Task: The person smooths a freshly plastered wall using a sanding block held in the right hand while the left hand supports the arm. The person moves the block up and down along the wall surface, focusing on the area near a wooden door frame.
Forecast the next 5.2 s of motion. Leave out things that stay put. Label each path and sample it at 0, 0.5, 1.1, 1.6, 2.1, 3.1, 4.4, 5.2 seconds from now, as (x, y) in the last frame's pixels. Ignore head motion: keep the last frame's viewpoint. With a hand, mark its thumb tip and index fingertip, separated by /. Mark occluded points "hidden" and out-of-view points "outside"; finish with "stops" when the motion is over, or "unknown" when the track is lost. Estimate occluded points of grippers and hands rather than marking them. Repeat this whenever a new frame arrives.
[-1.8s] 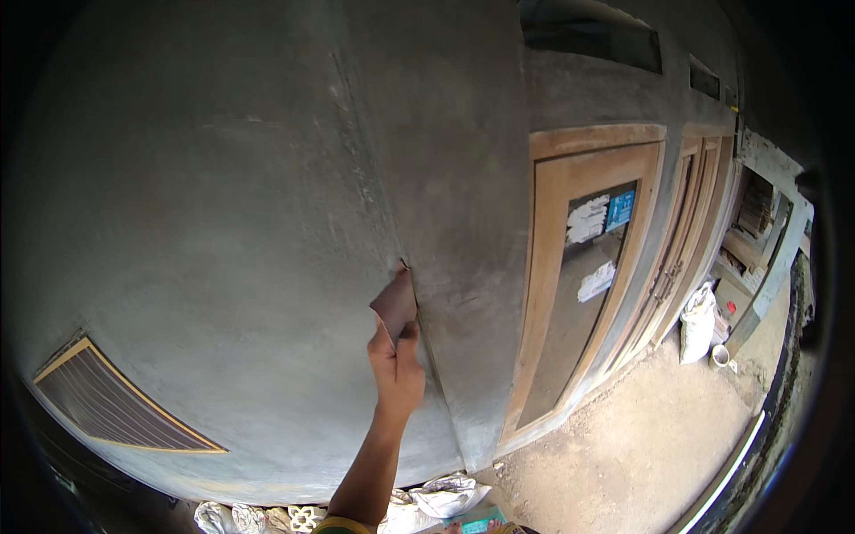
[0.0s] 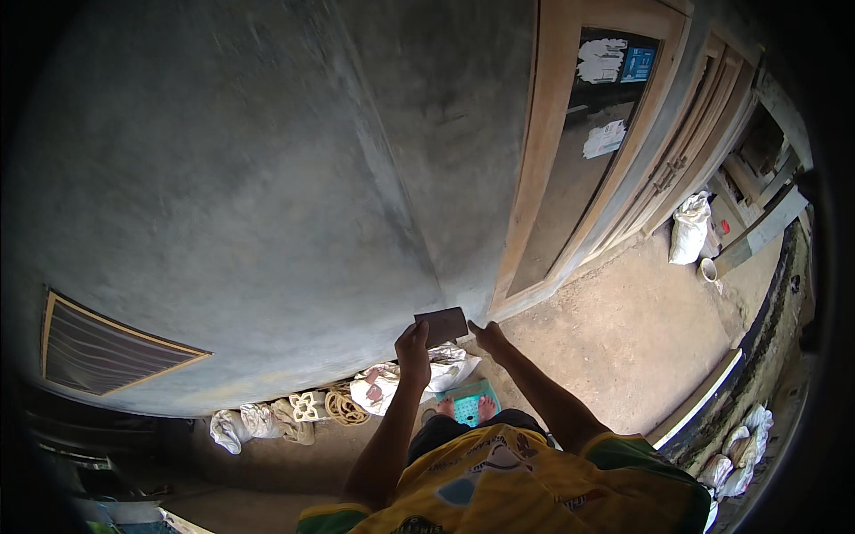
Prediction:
folded sandpaper sheet: (442, 326) (453, 322) (411, 326) (439, 343) (361, 494) (361, 463) (367, 457) (377, 424)
black smartphone: hidden hidden hidden hidden hidden hidden (563, 452) (566, 395)
left hand: (423, 322)/(430, 327) (414, 331)/(398, 312) (409, 340)/(407, 335) (427, 356)/(427, 346) (362, 495)/(360, 493) (360, 465)/(356, 462) (366, 459)/(364, 457) (372, 423)/(372, 418)
right hand: (464, 318)/(479, 323) (460, 320)/(462, 321) (432, 342)/(431, 337) (467, 350)/(472, 323) (556, 455)/(555, 456) (535, 442)/(533, 431) (566, 457)/(570, 448) (594, 397)/(599, 391)

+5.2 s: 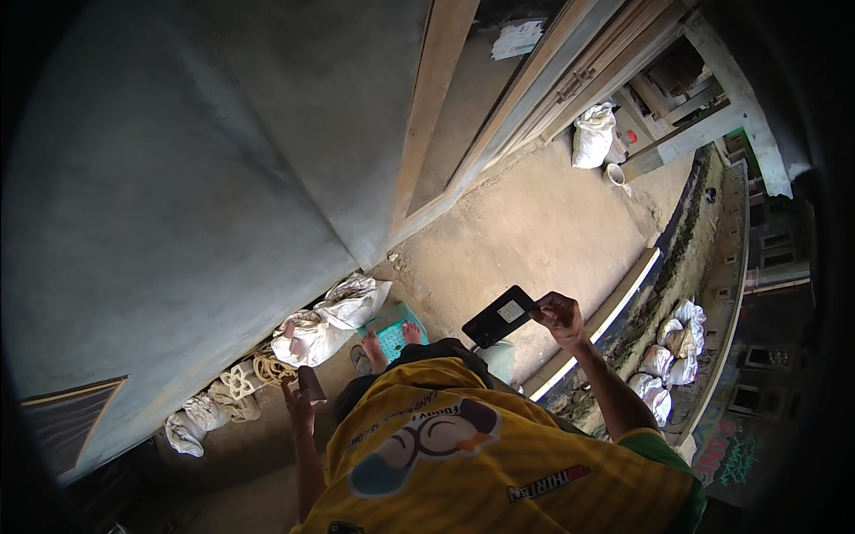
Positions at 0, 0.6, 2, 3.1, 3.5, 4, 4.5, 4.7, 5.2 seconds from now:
folded sandpaper sheet: (310, 386) (372, 299) (321, 272) (300, 437) (291, 389) (307, 328) (381, 247) (388, 229) (341, 195)
black smartphone: (498, 316) (354, 349) (342, 328) (474, 362) hidden hidden hidden hidden hidden
left hand: (305, 386)/(303, 381) (290, 310)/(341, 299) (252, 331)/(308, 284) (276, 417)/(302, 425) (276, 379)/(291, 382) (309, 336)/(304, 326) (331, 266)/(314, 234) (259, 182)/(191, 124) (265, 75)/(191, 42)
right hand: (529, 314)/(533, 308) (408, 369)/(393, 365) (369, 366)/(362, 297) (472, 387)/(469, 355) (472, 373)/(476, 346) (477, 356)/(477, 326) (372, 256)/(373, 239) (380, 239)/(387, 216) (324, 206)/(359, 181)

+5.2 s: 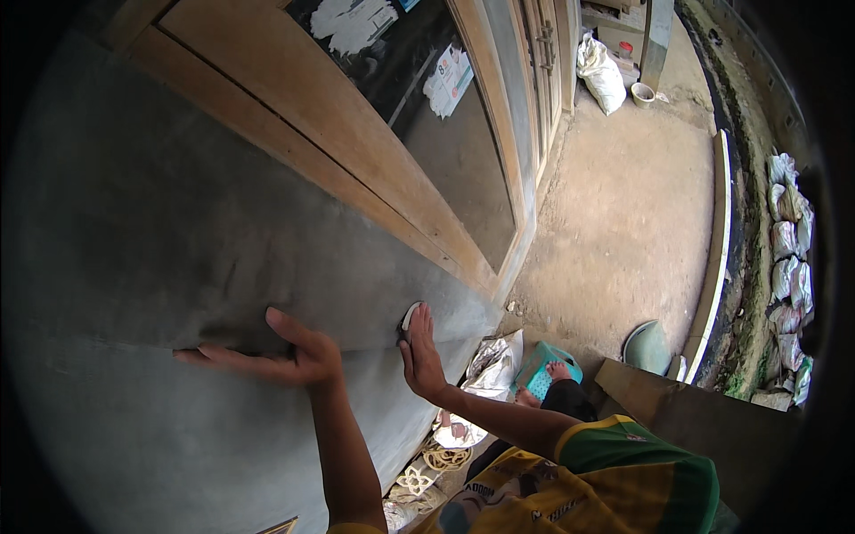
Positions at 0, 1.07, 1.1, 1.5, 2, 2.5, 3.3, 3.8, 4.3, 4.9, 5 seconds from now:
folded sandpaper sheet: (410, 318) (404, 284) (408, 265) (398, 241) (367, 289) (365, 259) (354, 240) (346, 235) (362, 258) (357, 239) (371, 247)
right hand: (402, 333)/(417, 298) (396, 308)/(411, 270) (400, 304)/(418, 267) (399, 287)/(412, 247) (360, 299)/(367, 258) (363, 281)/(368, 237) (357, 272)/(359, 223) (357, 278)/(357, 227) (357, 280)/(356, 230) (373, 267)/(362, 223) (369, 266)/(361, 218)

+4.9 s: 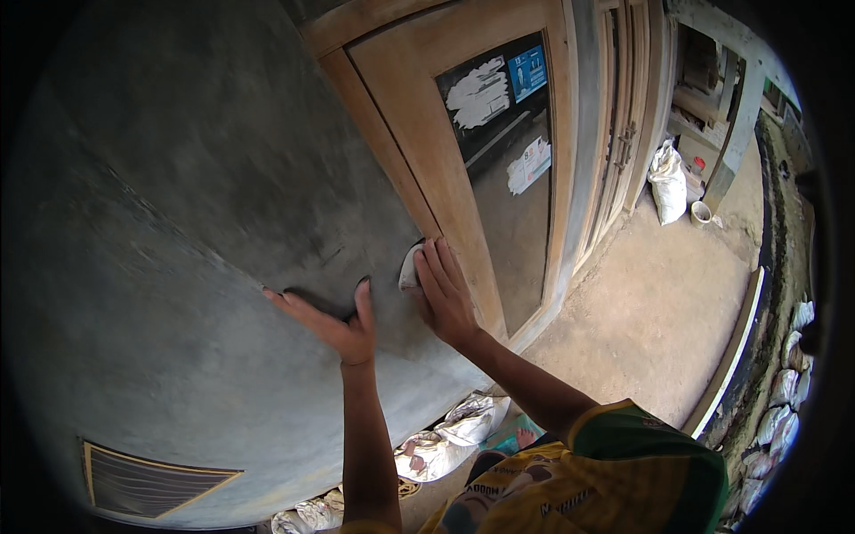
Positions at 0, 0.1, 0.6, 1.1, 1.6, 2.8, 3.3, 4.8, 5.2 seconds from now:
folded sandpaper sheet: (413, 266) (421, 277) (402, 242) (412, 254) (402, 255) (381, 263) (364, 289) (347, 261) (362, 246)
right hand: (415, 292)/(422, 255) (413, 290)/(422, 251) (400, 276)/(417, 236) (410, 275)/(421, 235) (395, 271)/(406, 228) (377, 291)/(373, 253) (368, 309)/(356, 279) (357, 284)/(338, 252) (361, 275)/(363, 233)

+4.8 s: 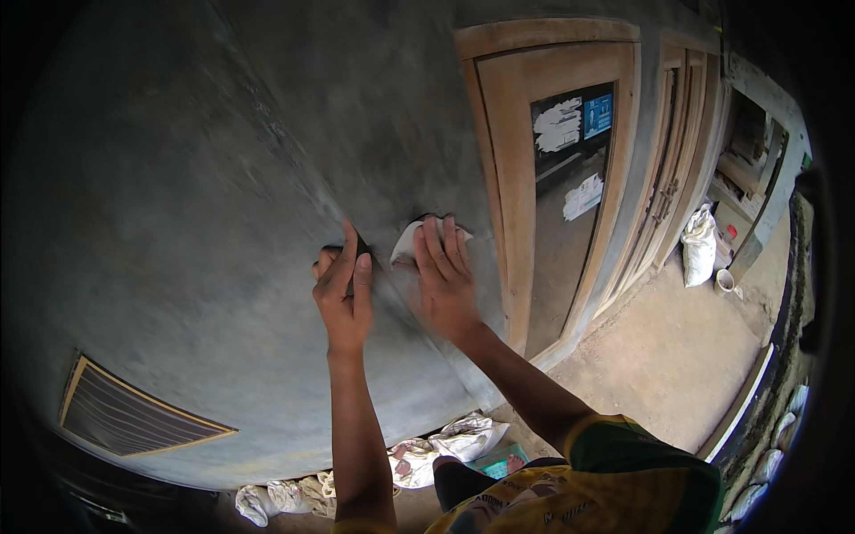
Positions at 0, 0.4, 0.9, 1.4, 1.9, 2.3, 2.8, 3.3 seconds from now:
folded sandpaper sheet: (419, 240) (436, 230) (445, 196) (412, 235) (429, 235) (431, 231) (406, 225) (387, 191)
left hand: (369, 254)/(354, 225) (367, 255)/(355, 227) (368, 258)/(354, 228) (368, 258)/(354, 228) (365, 259)/(357, 227) (359, 262)/(364, 234) (357, 269)/(364, 235) (374, 258)/(361, 235)
right hand: (421, 265)/(416, 229) (427, 257)/(441, 217) (435, 237)/(449, 195) (410, 255)/(408, 216) (416, 254)/(417, 214) (419, 252)/(414, 211) (407, 254)/(398, 213) (393, 234)/(384, 182)

